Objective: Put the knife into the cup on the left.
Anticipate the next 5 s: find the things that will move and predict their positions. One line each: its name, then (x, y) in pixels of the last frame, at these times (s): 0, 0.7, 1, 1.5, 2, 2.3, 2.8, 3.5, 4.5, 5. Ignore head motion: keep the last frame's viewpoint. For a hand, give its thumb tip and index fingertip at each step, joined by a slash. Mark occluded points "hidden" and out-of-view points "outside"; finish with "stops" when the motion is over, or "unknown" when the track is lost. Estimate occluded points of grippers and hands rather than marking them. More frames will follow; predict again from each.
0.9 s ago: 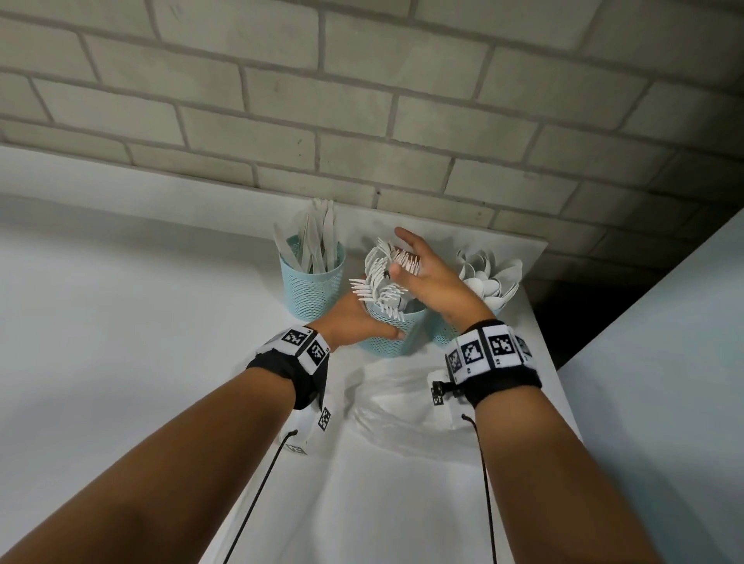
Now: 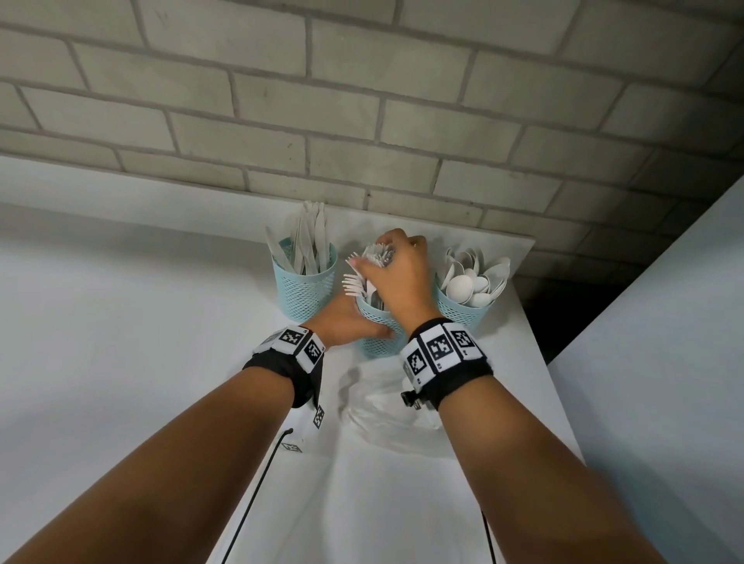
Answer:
teal mesh cup for forks: (381, 330) (384, 331) (376, 325) (377, 323) (379, 311) (377, 305) (382, 300) stops
bunch of white plastic forks: (369, 273) (371, 273) (373, 257) (369, 263) (373, 262) (368, 250) (373, 255) (385, 255) stops
teal mesh cup for spoons: (463, 312) (463, 312) (463, 312) (463, 312) (463, 312) (463, 312) (461, 321) (460, 332) (464, 322) (459, 308)
bunch of white plastic spoons: (473, 278) (473, 278) (473, 278) (473, 278) (473, 278) (473, 278) (473, 278) (466, 271) (455, 269) (452, 265)
left hand: (392, 336)/(391, 297) (393, 335)/(393, 298) (397, 337)/(374, 272) (390, 338)/(380, 278) (398, 319)/(373, 272) (397, 312)/(358, 256) (399, 309)/(364, 262) (443, 334)/(420, 308) (476, 314)/(455, 277) (478, 318)/(442, 268)
right hand: (354, 255)/(378, 239) (350, 314)/(384, 212) (353, 260)/(390, 224) (349, 262)/(372, 231) (370, 247)/(377, 243) (342, 252)/(363, 218) (367, 232)/(375, 220) (439, 285)/(499, 239) (437, 271)/(450, 243) (445, 256)/(454, 253)

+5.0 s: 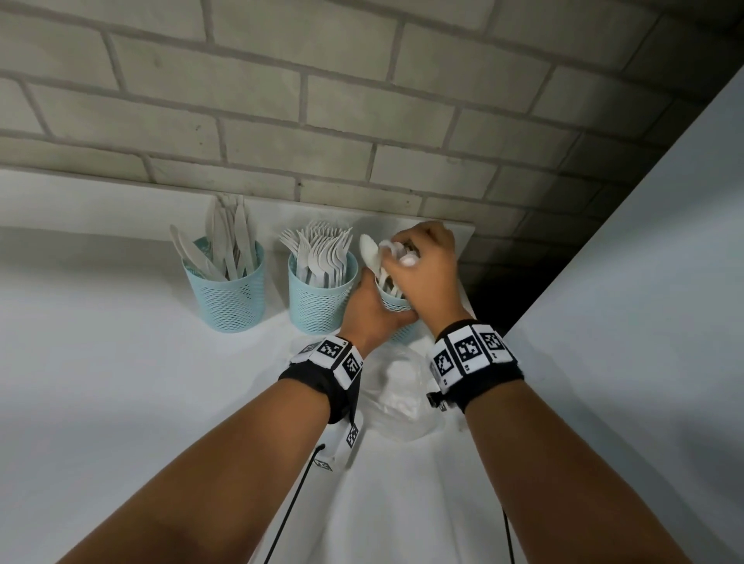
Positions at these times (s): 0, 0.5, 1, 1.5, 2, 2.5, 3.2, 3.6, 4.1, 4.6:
bunch of white plastic spoons: (389, 261) (400, 254) (413, 255) (409, 257) (412, 256) (412, 267) stops
clear plastic bag: (398, 392) (398, 392) (398, 392) (398, 392) (398, 392) (398, 392) (289, 402) (253, 363) (303, 364) (301, 353)
left hand: (421, 313)/(383, 262) (421, 314)/(384, 265) (418, 311)/(385, 263) (411, 309)/(385, 267) (405, 326)/(382, 308) (344, 341)/(302, 308) (284, 313)/(237, 314) (256, 314)/(258, 314) (299, 314)/(306, 324) (322, 303)/(323, 339)
right hand: (383, 250)/(392, 246) (378, 258)/(401, 224) (394, 253)/(424, 220) (382, 273)/(424, 242) (384, 274)/(445, 237) (445, 311)/(444, 335) (292, 318)/(272, 347) (325, 332)/(300, 383) (338, 301)/(294, 325) (305, 304)/(290, 346)

